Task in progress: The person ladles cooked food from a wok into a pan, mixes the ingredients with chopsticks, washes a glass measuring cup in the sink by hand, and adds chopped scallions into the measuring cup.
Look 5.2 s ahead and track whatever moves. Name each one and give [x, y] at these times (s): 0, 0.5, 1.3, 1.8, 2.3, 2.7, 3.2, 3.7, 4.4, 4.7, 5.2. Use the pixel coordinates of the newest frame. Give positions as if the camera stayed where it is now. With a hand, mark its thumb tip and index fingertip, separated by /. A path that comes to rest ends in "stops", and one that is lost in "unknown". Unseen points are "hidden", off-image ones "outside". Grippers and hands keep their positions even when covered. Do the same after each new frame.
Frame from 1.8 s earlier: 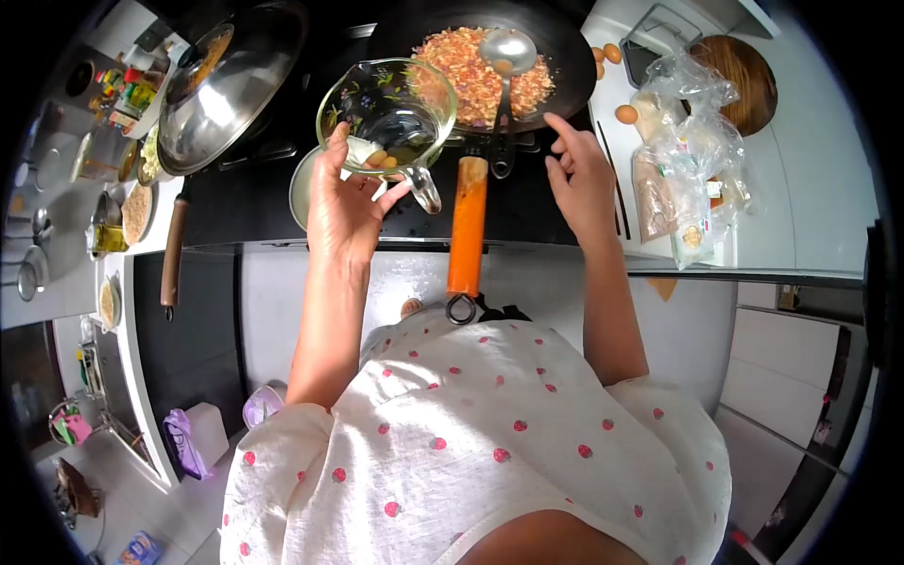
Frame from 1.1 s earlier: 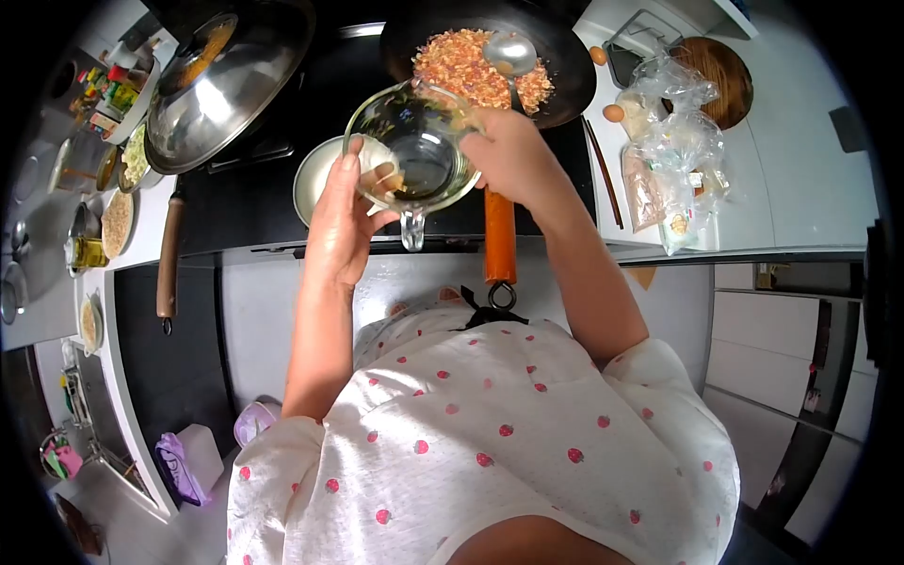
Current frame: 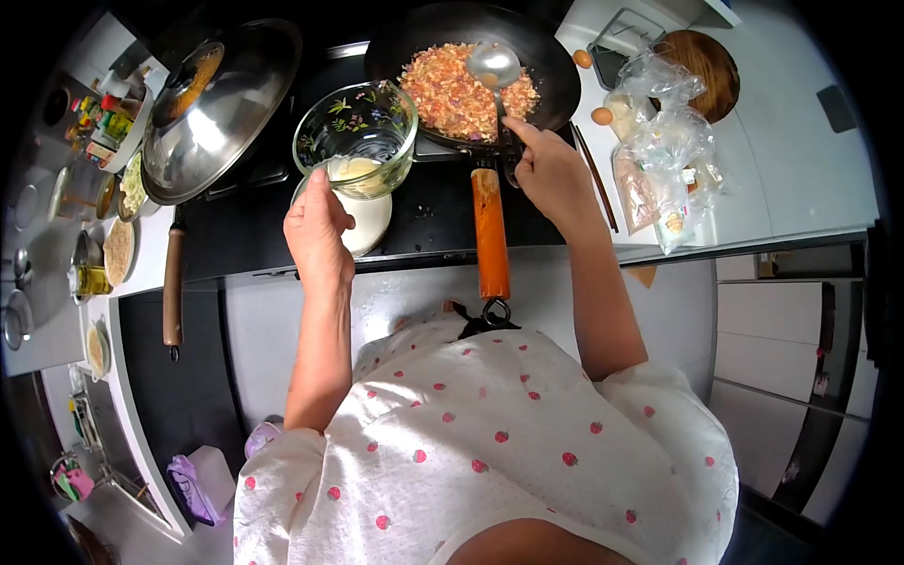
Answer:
glass measuring cup: [356, 138] [358, 152] [361, 150] [354, 141] [350, 116] [344, 124] [338, 148] [316, 187] [293, 212] [307, 209] [332, 209]
steel ladle: [496, 82] [498, 83] [495, 55] [539, 76] [545, 85] [493, 101] [504, 98] [431, 86] [365, 119] [433, 70] [435, 93]
left hand: [315, 170]/[330, 213] [321, 181]/[335, 223] [330, 177]/[341, 218] [324, 167]/[336, 197] [321, 142]/[330, 170] [315, 145]/[325, 177] [309, 167]/[318, 205] [296, 212]/[312, 230] [278, 238]/[290, 265] [290, 234]/[298, 256] [321, 227]/[320, 245]
right hand: [531, 159]/[513, 121] [509, 170]/[509, 156] [525, 74]/[517, 66] [568, 97]/[561, 88] [569, 98]/[563, 91] [548, 91]/[535, 92] [595, 96]/[579, 95] [558, 74]/[536, 68] [451, 152]/[419, 145] [555, 114]/[530, 99] [576, 135]/[549, 122]

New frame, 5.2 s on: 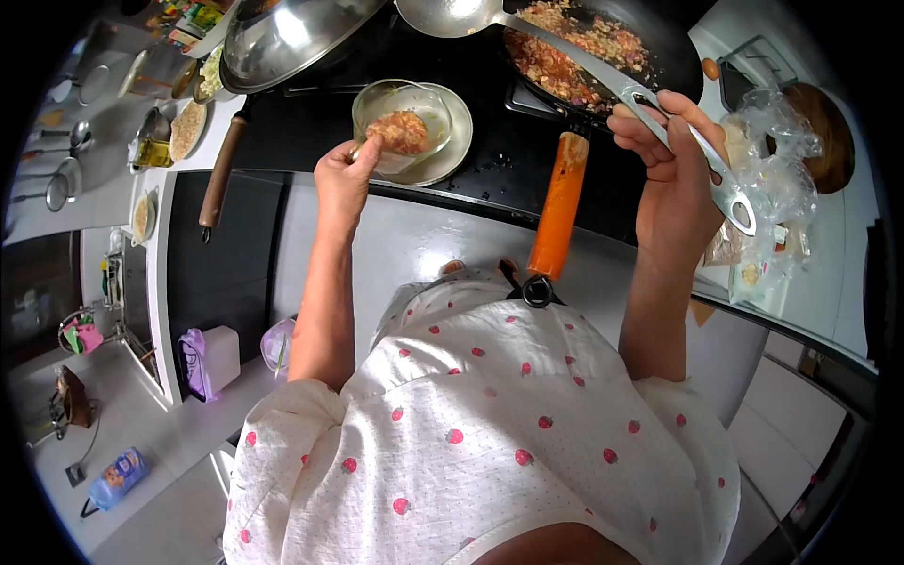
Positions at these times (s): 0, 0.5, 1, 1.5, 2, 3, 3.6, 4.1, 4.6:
glass measuring cup: [401, 124] [403, 124] [396, 116] [392, 110] [386, 118] [404, 107] [362, 122] [318, 145] [365, 121]
steel ladle: [544, 38] [576, 41] [592, 40] [627, 58] [619, 47] [585, 67] [519, 50] [398, 106] [597, 45]
left hand: [385, 140]/[380, 159] [394, 142]/[383, 152] [415, 136]/[384, 147] [422, 142]/[388, 145] [377, 129]/[361, 152] [380, 122]/[389, 135] [340, 136]/[350, 148] [304, 160]/[315, 178] [339, 139]/[349, 153]
right hand: [687, 125]/[660, 98] [703, 124]/[677, 103] [707, 131]/[684, 109] [705, 140]/[686, 118] [716, 130]/[703, 109] [669, 87]/[660, 82] [677, 89]/[655, 71] [476, 165]/[459, 148] [725, 116]/[708, 96]

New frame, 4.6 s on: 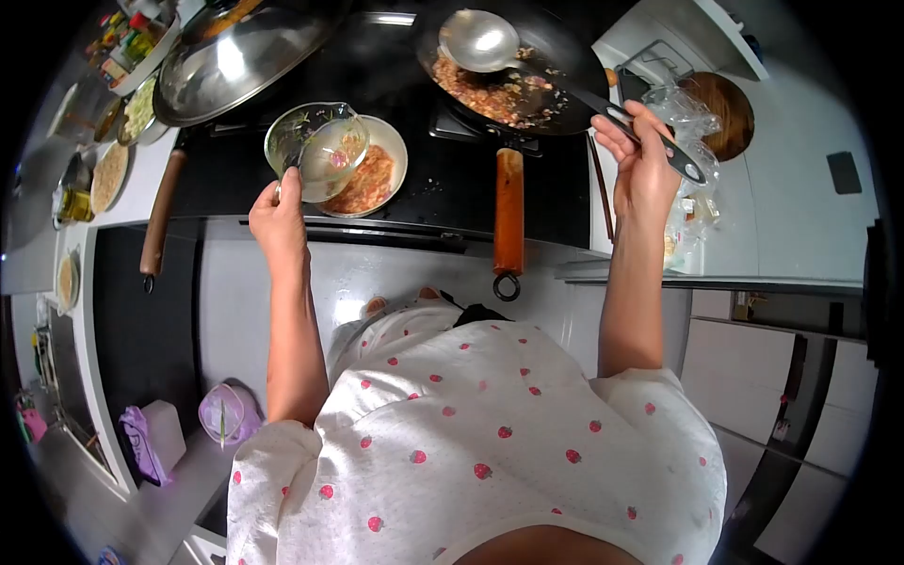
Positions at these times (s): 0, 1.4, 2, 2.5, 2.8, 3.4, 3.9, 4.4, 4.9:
glass measuring cup: [316, 151] [348, 122] [321, 140] [266, 174] [275, 167] [347, 130] [355, 127] [346, 132] [270, 178]
steel ladle: [537, 73] [502, 47] [519, 76] [370, 135] [429, 93] [533, 96] [525, 86] [524, 87] [378, 118]
left hand: [291, 170]/[300, 185] [324, 141]/[327, 168] [299, 160]/[309, 180] [250, 195]/[260, 216] [258, 186]/[266, 213] [322, 149]/[328, 169] [331, 145]/[332, 172] [321, 152]/[331, 165] [253, 200]/[262, 216]
right hand: [642, 119]/[627, 106] [552, 70]/[540, 64] [632, 105]/[617, 96] [445, 165]/[426, 152] [561, 105]/[539, 97] [598, 98]/[584, 93] [579, 100]/[564, 95] [617, 111]/[603, 105] [460, 151]/[449, 143]

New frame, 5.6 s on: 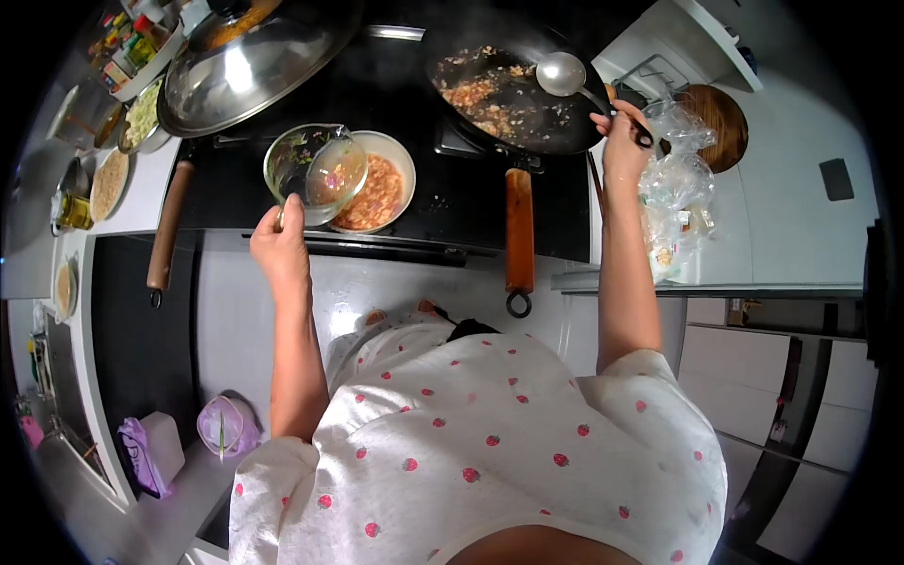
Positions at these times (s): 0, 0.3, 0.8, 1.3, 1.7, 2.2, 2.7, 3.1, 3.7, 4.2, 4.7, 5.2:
glass measuring cup: [315, 172] [337, 158] [345, 144] [357, 140] [348, 142] [315, 164] [271, 191] [253, 200] [255, 185] stops
steel ladle: [582, 90] [540, 70] [513, 61] [527, 80] [517, 100] [472, 87] [386, 147] [373, 166] [353, 187] [349, 193] [364, 173] [373, 172]
left hand: [291, 197]/[297, 221] [312, 180]/[322, 200] [326, 166]/[333, 186] [333, 157]/[342, 172] [326, 163]/[334, 181] [293, 186]/[302, 203] [251, 221]/[264, 238] [236, 227]/[249, 248] [244, 210]/[255, 226] [236, 228]/[246, 235] [324, 212]/[312, 199] [337, 205]/[320, 184]
right hand: [622, 113]/[613, 103] [579, 87]/[569, 80] [565, 83]/[551, 76] [588, 101]/[577, 93] [580, 126]/[568, 118] [613, 141]/[596, 124] [474, 210]/[456, 197] [449, 210]/[435, 201] [414, 248]/[393, 227] [410, 244]/[391, 224] [404, 230]/[390, 211] [422, 243]/[401, 219]

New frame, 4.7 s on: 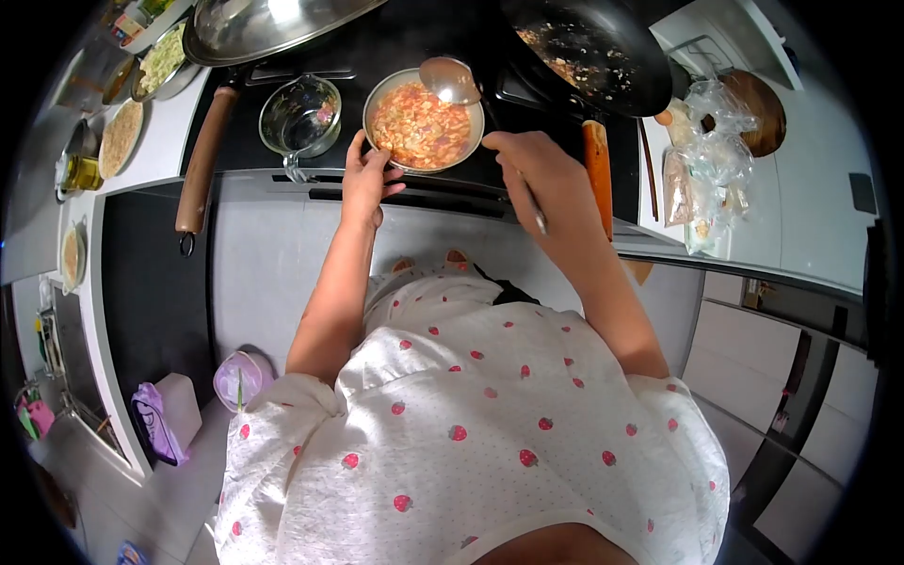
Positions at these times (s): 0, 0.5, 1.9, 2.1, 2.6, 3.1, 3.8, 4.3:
steel ladle: [475, 102] [491, 101] [621, 53] [621, 39] [630, 59] [606, 45] [648, 75] [624, 46]
shallow white bowl: [422, 121] [433, 113] [439, 108] stops
left hand: [385, 149]/[368, 136] [400, 142]/[377, 121] [412, 134]/[392, 125] [412, 135]/[390, 127] [411, 136]/[390, 126] [408, 134]/[391, 127] stops
right hand: [515, 168]/[502, 146] [537, 183]/[523, 155] [679, 75]/[665, 66] [657, 60]/[643, 52] [664, 91]/[651, 80] [702, 107]/[690, 93] [703, 120]/[692, 107] [656, 71]/[646, 63]

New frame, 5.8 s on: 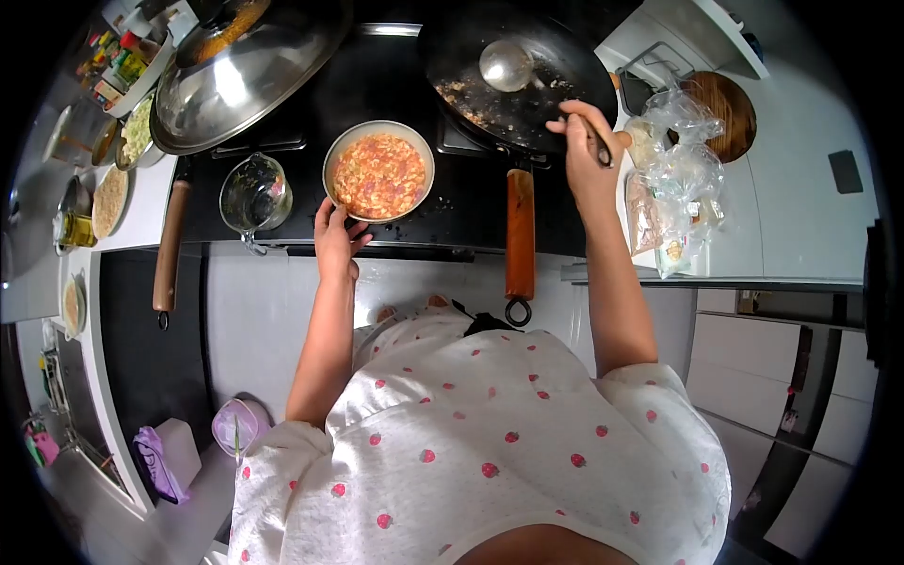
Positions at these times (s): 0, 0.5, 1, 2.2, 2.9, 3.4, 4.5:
steel ladle: [535, 85] [517, 93] [536, 91] [384, 192] [392, 165] [578, 135] [521, 89]
left hand: [342, 206]/[335, 200] [342, 205]/[336, 198] [343, 207]/[335, 204] [355, 209]/[341, 206] [364, 226]/[364, 226] [478, 195]/[492, 202] [296, 263]/[292, 256]
right hand: [574, 118]/[563, 109] [613, 166]/[596, 150] [616, 156]/[600, 145] [435, 277]/[415, 265] [430, 285]/[412, 267] [629, 168]/[620, 158] [462, 273]/[452, 273]

